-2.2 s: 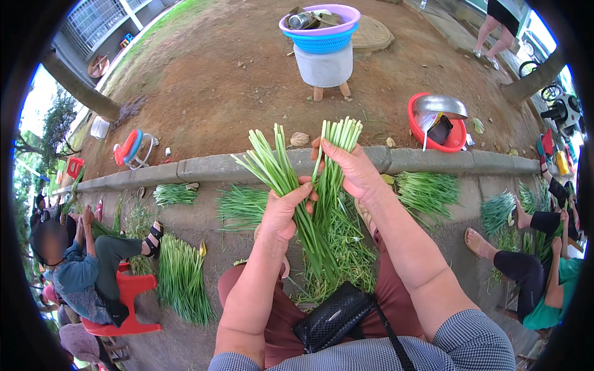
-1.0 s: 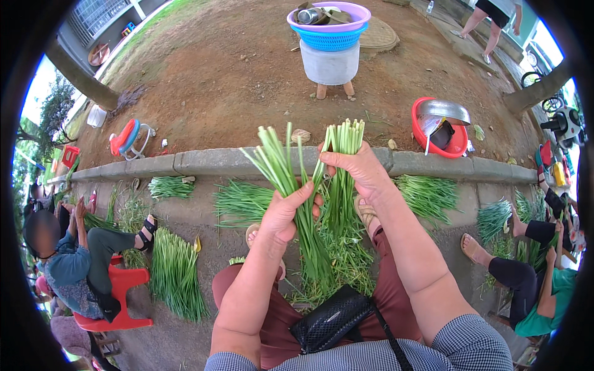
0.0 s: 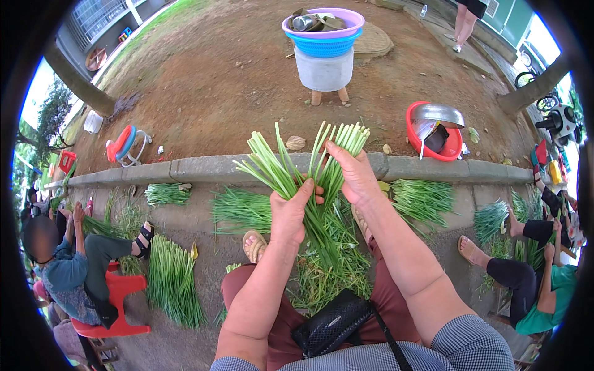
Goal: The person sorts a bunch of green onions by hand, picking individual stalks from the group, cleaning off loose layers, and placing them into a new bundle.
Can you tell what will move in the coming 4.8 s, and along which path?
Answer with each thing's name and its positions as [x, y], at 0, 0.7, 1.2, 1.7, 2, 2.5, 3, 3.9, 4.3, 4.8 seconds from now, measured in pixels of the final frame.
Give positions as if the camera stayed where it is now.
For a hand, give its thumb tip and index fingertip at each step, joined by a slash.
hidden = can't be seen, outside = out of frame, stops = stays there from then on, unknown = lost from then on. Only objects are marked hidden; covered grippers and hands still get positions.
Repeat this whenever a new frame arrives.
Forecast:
bunch of green onions: [295, 193] [285, 193] [298, 192] [296, 192] [280, 193] [295, 196] [296, 197] [288, 196] [292, 192] [303, 196]
bunch of green onions: [334, 174] [360, 170] [338, 180] [336, 177] [360, 168] [334, 184] [335, 185] [357, 175] [339, 186] [331, 186]
left hand: [311, 180]/[310, 176] [298, 175]/[298, 173] [314, 181]/[316, 180] [309, 178]/[311, 177] [295, 178]/[297, 178] [314, 187]/[317, 186] [316, 192]/[316, 189] [307, 183]/[307, 186] [313, 186]/[311, 189] [325, 193]/[323, 187]
right hand: [330, 144]/[326, 140] [363, 127]/[360, 129] [328, 147]/[325, 145] [327, 148]/[326, 150] [349, 134]/[350, 134] [318, 156]/[315, 153] [320, 154]/[320, 150] [361, 129]/[356, 129] [321, 155]/[321, 152] [319, 153]/[317, 152]

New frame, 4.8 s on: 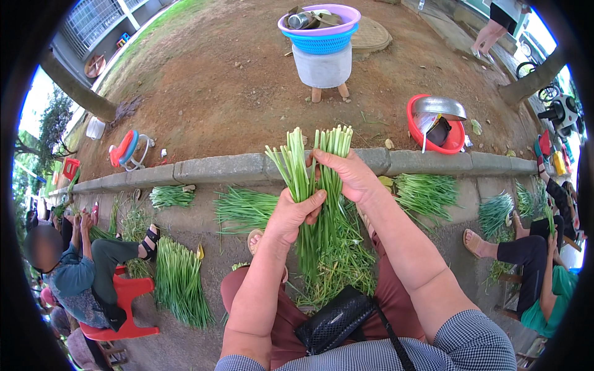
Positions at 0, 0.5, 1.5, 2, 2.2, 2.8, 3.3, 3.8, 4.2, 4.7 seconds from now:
bunch of green onions: [303, 194] [280, 195] [292, 195] [291, 195] [285, 196] [293, 196] [292, 196] [293, 196] [282, 195] [294, 197]
bunch of green onions: [329, 183] [361, 169] [334, 181] [326, 185] [326, 180] [324, 187] [332, 184] [329, 187] [336, 178] [333, 185]
left hand: [324, 190]/[322, 184] [299, 184]/[305, 184] [308, 185]/[306, 179] [306, 182]/[300, 178] [292, 178]/[289, 177] [308, 183]/[306, 179] [303, 181]/[310, 179] [305, 182]/[312, 174] [292, 180]/[300, 175] [309, 186]/[319, 184]
right hand: [317, 151]/[315, 150] [353, 135]/[353, 131] [314, 156]/[317, 149] [310, 157]/[313, 154] [315, 148]/[316, 148] [306, 163]/[308, 158] [310, 165]/[312, 158] [311, 162]/[309, 159] [328, 148]/[325, 142] [311, 162]/[310, 154]

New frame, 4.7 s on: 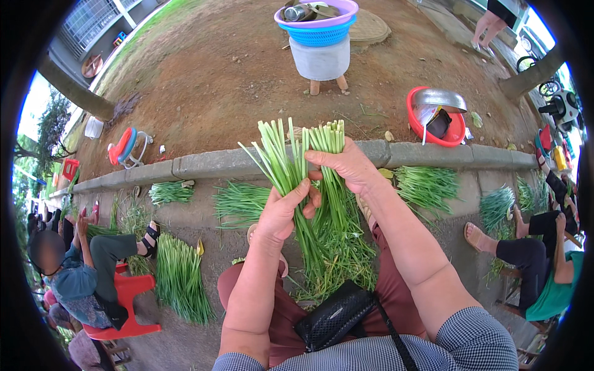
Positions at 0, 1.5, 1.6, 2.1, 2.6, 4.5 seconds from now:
bunch of green onions: [331, 177] [342, 170] [344, 170] [336, 175] [329, 175] [324, 182]
left hand: [307, 178]/[317, 176] [297, 173]/[303, 172] stops
right hand: [308, 155]/[308, 147] [327, 138]/[324, 134] [322, 144]/[321, 139] [314, 147]/[319, 144] [311, 145]/[314, 139] [297, 161]/[302, 149]

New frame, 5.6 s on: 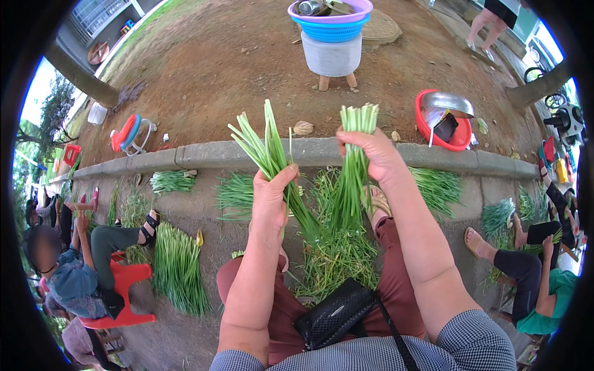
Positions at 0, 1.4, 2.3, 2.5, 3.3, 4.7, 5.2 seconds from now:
bunch of green onions: [278, 176] [297, 181] [302, 181] [289, 180] [297, 177] [301, 175] [296, 179]
bunch of green onions: [354, 167] [335, 174] [338, 173] [341, 168] [328, 181] stops
left hand: [294, 166]/[287, 164] [315, 170]/[314, 166] [312, 168]/[323, 179] [298, 165]/[307, 172] [301, 163]/[309, 169] [308, 168]/[309, 165] [307, 165]/[309, 167]
right hand: [339, 135]/[339, 130] [323, 140]/[324, 132] [323, 143]/[322, 135] [337, 132]/[335, 126] [315, 152]/[314, 151] [313, 149]/[316, 140] [311, 151]/[314, 144]

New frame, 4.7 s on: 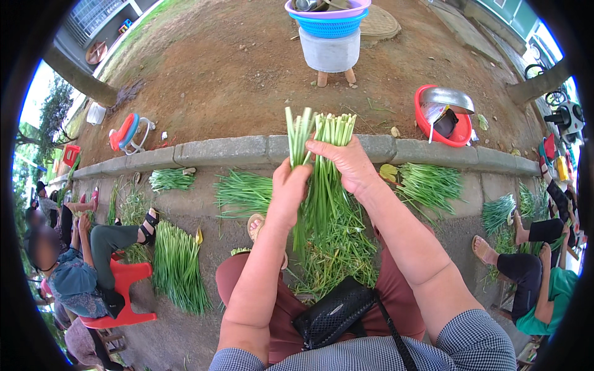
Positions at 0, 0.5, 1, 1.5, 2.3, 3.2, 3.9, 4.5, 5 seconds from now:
bunch of green onions: [298, 171] [293, 175] [280, 175] [299, 177] [293, 174] [302, 176] [276, 175] [293, 172] [292, 171]
bunch of green onions: [327, 173] [324, 175] [364, 157] [331, 173] [336, 169] [330, 171] [352, 161] [330, 172] [335, 168]
left hand: [305, 164]/[306, 160] [304, 161]/[306, 163] [290, 160]/[293, 160] [313, 165]/[312, 164] [304, 162]/[307, 168] [312, 166]/[314, 159] [282, 157]/[290, 158] [304, 160]/[309, 162] [305, 161]/[309, 161]
right hand: [310, 144]/[314, 135] [308, 147]/[311, 139] [354, 120]/[357, 113] [318, 140]/[318, 132] [325, 137]/[324, 126] [315, 139]/[318, 129] [345, 127]/[343, 118] [320, 140]/[315, 129] [327, 135]/[326, 125]

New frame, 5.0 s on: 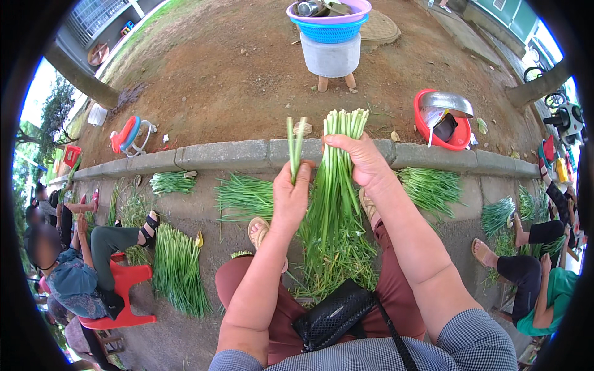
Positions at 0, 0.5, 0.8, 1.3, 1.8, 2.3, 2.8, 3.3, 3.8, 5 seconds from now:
bunch of green onions: [294, 174] [289, 175] [296, 174] [302, 164] [283, 163] [307, 166] hidden hidden hidden hidden
bunch of green onions: [336, 172] [327, 179] [334, 176] [336, 174] [342, 173] [332, 179] [327, 181] [327, 187] [313, 210] [295, 195]
left hand: [307, 165]/[310, 165] [311, 166]/[308, 163] [314, 163]/[314, 163] [304, 160]/[310, 161] [289, 161]/[294, 160] [312, 171]/[311, 164] [307, 174]/[306, 167] [330, 202]/[310, 160] [330, 218]/[330, 201] [304, 205]/[302, 189]
right hand: [328, 139]/[327, 130] [314, 153]/[313, 141] [322, 148]/[321, 137] [328, 144]/[323, 131] [328, 148]/[328, 134] [314, 154]/[317, 144] [313, 164]/[308, 148] [318, 166]/[314, 148] [329, 156]/[310, 150] [334, 148]/[339, 119]

